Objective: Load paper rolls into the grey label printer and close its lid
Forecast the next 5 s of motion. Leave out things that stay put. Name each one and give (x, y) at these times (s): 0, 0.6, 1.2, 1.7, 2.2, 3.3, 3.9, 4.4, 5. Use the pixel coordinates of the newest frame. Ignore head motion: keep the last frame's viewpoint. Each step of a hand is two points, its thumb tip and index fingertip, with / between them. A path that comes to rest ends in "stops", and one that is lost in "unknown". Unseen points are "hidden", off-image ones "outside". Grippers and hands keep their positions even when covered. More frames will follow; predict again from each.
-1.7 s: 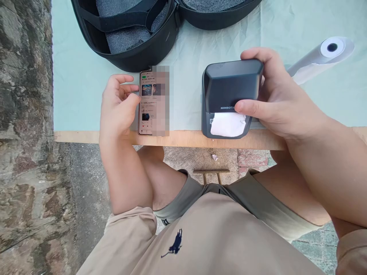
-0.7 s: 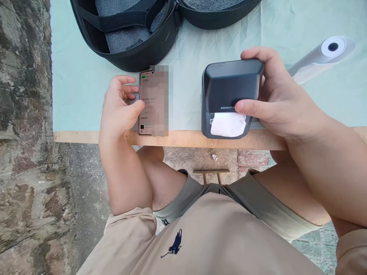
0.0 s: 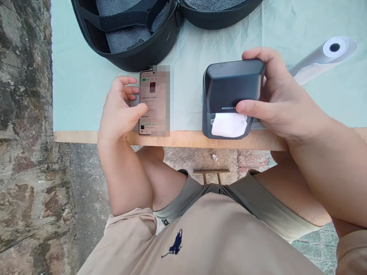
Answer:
left hand: (141, 113)/(137, 83) (141, 100)/(137, 83) (145, 105)/(140, 80) (145, 104)/(135, 79) (141, 102)/(139, 82) (139, 109)/(145, 85) (140, 103)/(143, 84) (139, 107)/(149, 90) (136, 104)/(147, 90)

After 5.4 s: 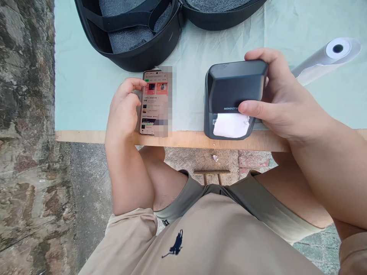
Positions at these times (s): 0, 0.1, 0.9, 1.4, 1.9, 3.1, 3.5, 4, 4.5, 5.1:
left hand: (140, 102)/(146, 87) (141, 101)/(147, 87) (142, 105)/(149, 86) (139, 106)/(150, 89) (140, 109)/(148, 88) (134, 101)/(143, 102) (139, 108)/(144, 99) (143, 113)/(145, 99) (143, 110)/(144, 99) (140, 105)/(146, 100)

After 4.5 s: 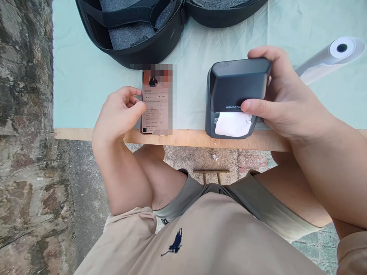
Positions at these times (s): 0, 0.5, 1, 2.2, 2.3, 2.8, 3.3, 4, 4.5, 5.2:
grey label printer: (236, 98) (236, 98) (237, 98) (236, 99) (236, 99) (235, 98) (242, 88) (241, 93) (238, 90) (237, 93)
right hand: (240, 108)/(246, 60) (239, 107)/(245, 60) (240, 108)/(245, 60) (237, 107)/(245, 60) (237, 107)/(245, 60) (239, 105)/(245, 58) (255, 97)/(265, 37) (250, 108)/(261, 33) (284, 67)/(282, 33) unknown

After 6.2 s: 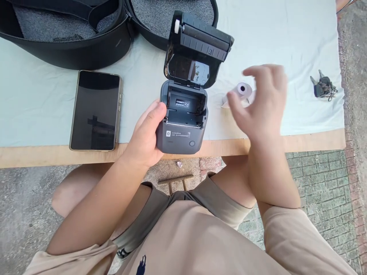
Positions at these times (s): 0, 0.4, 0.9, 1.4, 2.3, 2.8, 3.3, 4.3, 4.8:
grey label printer: (183, 113) (182, 114) (183, 113) (183, 113) (179, 113) (179, 112) (186, 115) (182, 121) (183, 122)
white paper roll with narrow core: (240, 94) (233, 96) (261, 74) (206, 102) (178, 116) (180, 120) (187, 126) hidden hidden
left hand: (161, 96)/(178, 104) (163, 103)/(177, 105) (164, 102)/(182, 102) (162, 100)/(180, 102) (161, 105)/(173, 104) (177, 121)/(171, 101) (183, 142)/(167, 90) (162, 106)/(181, 99) (152, 99)/(175, 105)
right hand: (234, 95)/(244, 76) (226, 99)/(223, 84) (255, 80)/(262, 43) (207, 115)/(205, 73) (185, 132)/(180, 135) (186, 131)/(190, 108) unknown

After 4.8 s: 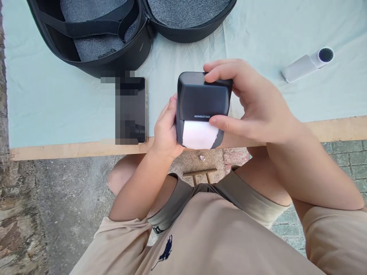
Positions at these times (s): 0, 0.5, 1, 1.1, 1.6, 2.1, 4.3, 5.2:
grey label printer: (202, 109) (206, 103) (205, 104) (204, 105) (200, 102) stops
white paper roll with narrow core: hidden (203, 111) (205, 112) (206, 110) (271, 36) (247, 73) (238, 75) (238, 75)
white paper roll with wide black core: (308, 65) (308, 65) (308, 65) (308, 65) (308, 65) (308, 65) (287, 45) (200, 99)
left hand: (171, 91)/(194, 93) (185, 96)/(198, 91) (192, 98)/(199, 94) (192, 98)/(198, 94) (178, 96)/(195, 97) (180, 94)/(197, 92) (181, 95)/(194, 96) (184, 97)/(194, 93)
right hand: (210, 124)/(204, 85) (251, 44)/(248, 44) (211, 104)/(207, 95) (213, 106)/(208, 95) (259, 54)/(268, 41) (236, 89)/(240, 59) (256, 62)/outside (210, 96)/(202, 106)

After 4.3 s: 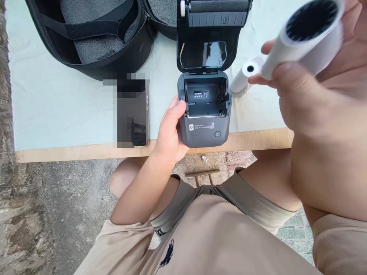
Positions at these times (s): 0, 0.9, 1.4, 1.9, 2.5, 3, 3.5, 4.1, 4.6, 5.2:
grey label printer: (204, 105) (204, 106) (203, 106) (208, 106) (203, 108) (204, 109) (205, 110) (209, 112) (210, 109) (212, 109)
white paper roll with wide black core: (303, 40) (204, 101) (202, 109) (209, 115) hidden hidden hidden hidden (210, 116) (214, 112)
left hand: (183, 97)/(197, 98) (187, 99)/(197, 95) (203, 116)/(194, 93) (208, 125)/(198, 94) (186, 105)/(197, 91) (197, 108)/(198, 96) (167, 90)/(195, 102) (180, 98)/(194, 110) (181, 99)/(199, 102) (196, 108)/(203, 97)
right hand: (267, 60)/outside (215, 99)/(206, 109) (213, 117)/(207, 110) (247, 68)/outside (222, 112)/(219, 104) (224, 114)/(219, 107) (225, 113)/(222, 99) (215, 128)/(213, 99) (245, 102)/(239, 77) (222, 113)/(215, 98)

